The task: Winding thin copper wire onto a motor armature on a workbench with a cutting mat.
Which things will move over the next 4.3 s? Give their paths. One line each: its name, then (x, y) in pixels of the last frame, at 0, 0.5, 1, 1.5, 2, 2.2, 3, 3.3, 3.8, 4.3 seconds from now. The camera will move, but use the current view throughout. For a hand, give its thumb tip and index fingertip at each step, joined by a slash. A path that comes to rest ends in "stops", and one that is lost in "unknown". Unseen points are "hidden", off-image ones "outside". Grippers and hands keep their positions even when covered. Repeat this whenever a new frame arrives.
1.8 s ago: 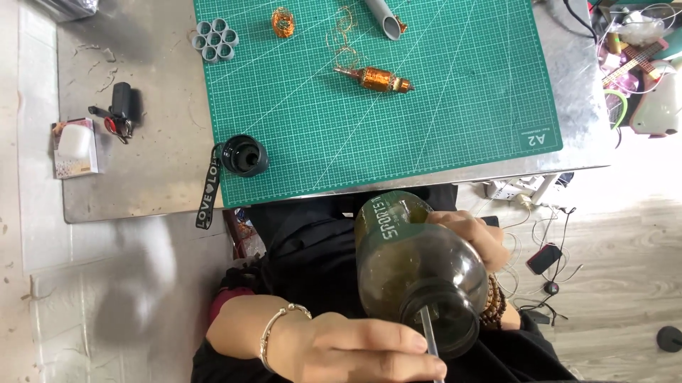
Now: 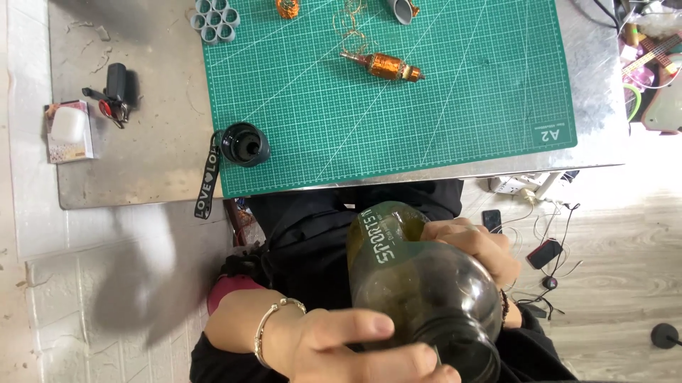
translucent green sports bottle: (418, 289) (410, 267) (406, 240) (400, 239) (381, 224) (402, 243) (370, 266) (361, 257) (365, 253) (385, 270)
black bottle cap with strap: (245, 145) (245, 145) (240, 135) (325, 251) (388, 271) (425, 300) (397, 311) (379, 311) (341, 296) (378, 377)
clear plastic straw: (437, 356) (416, 288) (409, 254) (397, 257) hidden hidden hidden hidden hidden hidden
left hand: (433, 363)/(448, 374) (325, 256)/(331, 220) (272, 139)/(214, 117) (346, 273)/(346, 209) (416, 253)/(394, 237) (412, 293)/(460, 301) (346, 303)/(367, 236) (421, 337)/(400, 286) (380, 328)/(325, 248) outside/(429, 356)
right hand: (451, 266)/(428, 261) (491, 246)/(484, 252) (405, 216)/(425, 233) (405, 221)/(416, 234) (391, 236)/(420, 247) (395, 237)/(417, 251) (379, 254)/(401, 261) (370, 263)/(384, 255) (370, 243)/(389, 256) (392, 225)/(395, 237)

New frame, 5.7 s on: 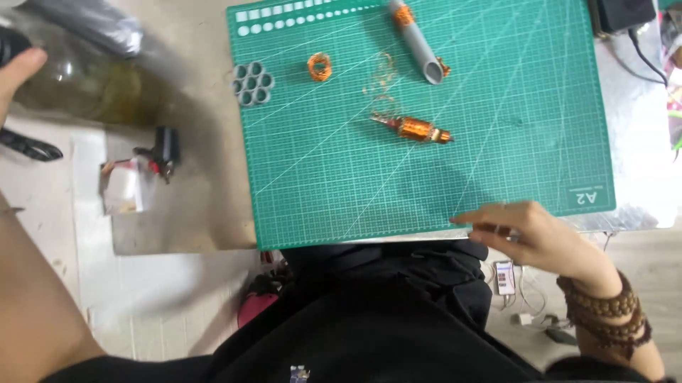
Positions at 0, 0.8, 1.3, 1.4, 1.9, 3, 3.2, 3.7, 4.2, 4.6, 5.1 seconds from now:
translucent green sports bottle: (91, 83) (162, 82) stops
copper-wound motor armature: (416, 129) (415, 125) (427, 116) (432, 114) (441, 105) (454, 96) (448, 94) (432, 106) (434, 108) (439, 96) (452, 91)
loose thin copper wire: (383, 85) (383, 85) (371, 114) (373, 113) (365, 92) (391, 79) (396, 77) (383, 87) (375, 95) (383, 90) (383, 114)
left hand: (52, 50)/(54, 42) (366, 110)/(388, 84) (385, 127)/(382, 102) (381, 124)/(372, 104) (358, 90)/(344, 102) unknown
right hand: (470, 236)/(452, 223) (406, 143)/(417, 112) (423, 133)/(423, 106) (428, 132)/(427, 103) (438, 123)/(436, 95) (461, 96)/(442, 120) (453, 94)/(436, 122) (436, 105)/(423, 137) (439, 109)/(425, 142) (447, 102)/(447, 130) (459, 104)/(466, 120)

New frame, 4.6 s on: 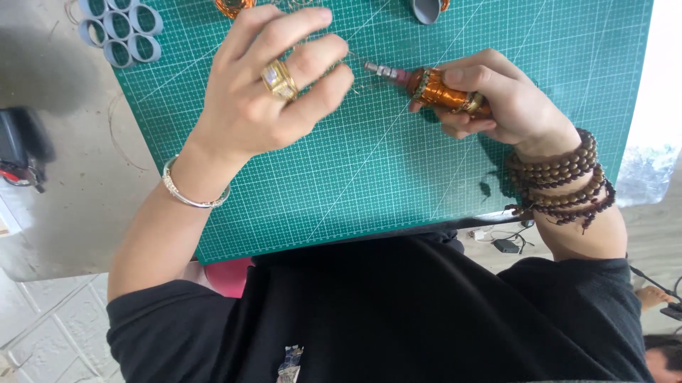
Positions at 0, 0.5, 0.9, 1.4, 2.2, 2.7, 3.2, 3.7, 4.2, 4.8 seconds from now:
copper-wound motor armature: (441, 90) (462, 79) (510, 54) (513, 46) stops
loose thin copper wire: (350, 69) (349, 89) (333, 84) outside (403, 8) (365, 73) (315, 132) (305, 109) (300, 95) (299, 99)
left hand: (335, 44)/(338, 68) (350, 76)/(355, 62) (307, 86)/(308, 67) (336, 88)/(330, 72) (341, 8)/outside (327, 57)/(303, 55) (257, 96)/(253, 88) (269, 116)/(258, 104) (249, 110)/(249, 99) (258, 119)/(238, 75)
right hand: (446, 78)/(442, 117) (463, 80)/(467, 99) (500, 70)/(502, 43) (479, 77)/(477, 31) (444, 100)/(444, 86) (567, 26)/(543, 26) (519, 35)/(493, 39) (495, 51)/(478, 28) (480, 51)/(470, 35) (508, 20)/(494, 25)

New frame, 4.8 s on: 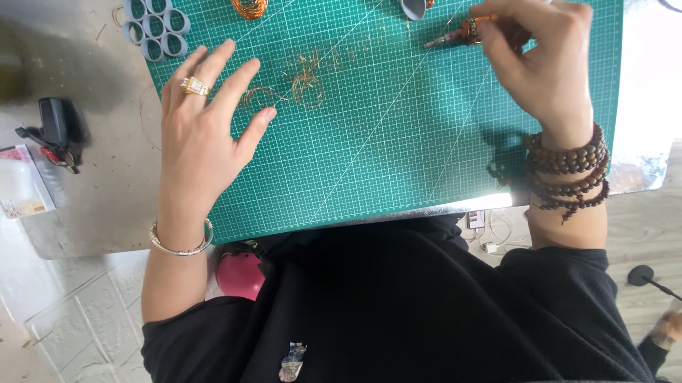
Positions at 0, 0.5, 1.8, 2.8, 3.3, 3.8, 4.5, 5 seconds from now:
loose thin copper wire: (305, 82) (299, 72) (283, 80) (328, 100) (326, 114) (310, 108) (272, 89) (261, 109)
left hand: (270, 103)/(255, 64) (271, 114)/(270, 95) (306, 142)/(253, 102) (322, 110)/(313, 111) (326, 111)/(326, 104) (293, 88)/(297, 85) (243, 92)/(256, 101) (219, 78)/(241, 82)
right hand: (484, 13)/(472, 19) (419, 65)/(408, 61) (375, 114)/(390, 119) (366, 81)/(363, 88) (369, 81)/(383, 78) (397, 53)/(409, 56) (419, 41)/(423, 42) (457, 17)/(455, 31)

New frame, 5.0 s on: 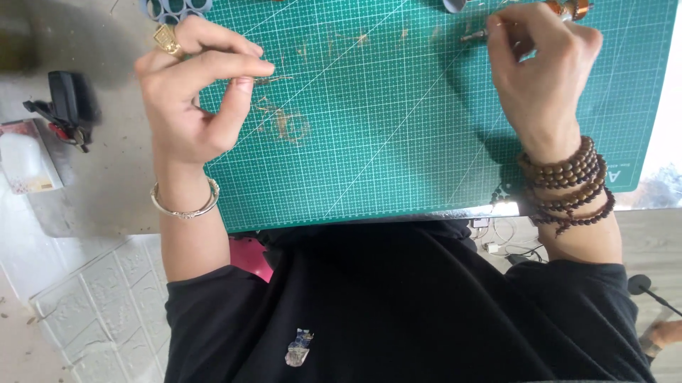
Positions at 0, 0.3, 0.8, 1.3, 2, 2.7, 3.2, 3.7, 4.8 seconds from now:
loose thin copper wire: (282, 101) (247, 99) (296, 117) (293, 154) (265, 100) (265, 102) (302, 105) (318, 96) (330, 80)
left hand: (242, 66)/(264, 71) (184, 44)/(218, 63) (280, 66)/(298, 81) (306, 88)/(320, 105) (220, 55)/(243, 84) (252, 66)/(229, 90) (304, 82)/(294, 87) (322, 92)/(319, 87) (361, 123)/(330, 26)
right hand: (497, 12)/(493, 28) outside/(552, 18) (458, 64)/(462, 71) (340, 104)/(328, 59) (424, 36)/(407, 24) (435, 23)/(425, 16) (364, 86)/(374, 22) (330, 105)/(337, 84) (362, 80)/(375, 58)

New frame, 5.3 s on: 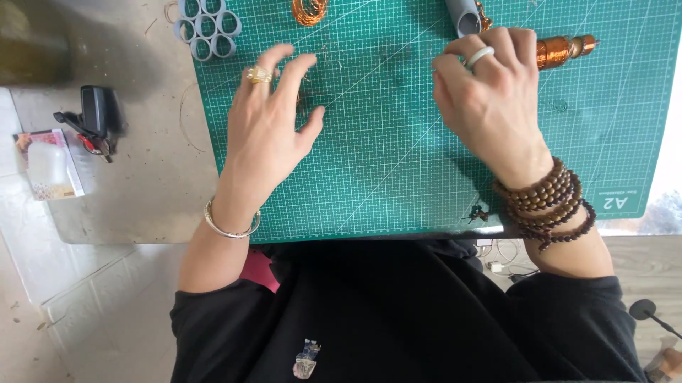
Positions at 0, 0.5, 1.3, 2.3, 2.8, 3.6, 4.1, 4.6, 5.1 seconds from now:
loose thin copper wire: (325, 85) (341, 86) (357, 93) (368, 126) (339, 131) (350, 128) (358, 127) (353, 134) (355, 132)
left hand: (317, 104)/(310, 63) (333, 114)/(322, 84) (338, 98)/(334, 98) (355, 136)/(355, 140) (328, 86)/(336, 83) (343, 93)/(346, 78) (361, 99)/(341, 96) (344, 88)/(345, 95) (328, 80)/(337, 86)
right hand: (439, 57)/(447, 70) (426, 65)/(439, 66) (376, 106)/(377, 103) (401, 74)/(399, 81) (389, 91)/(391, 69) (368, 120)/(375, 95) (376, 111)/(388, 92) (382, 110)/(385, 98) (392, 101)/(387, 90)

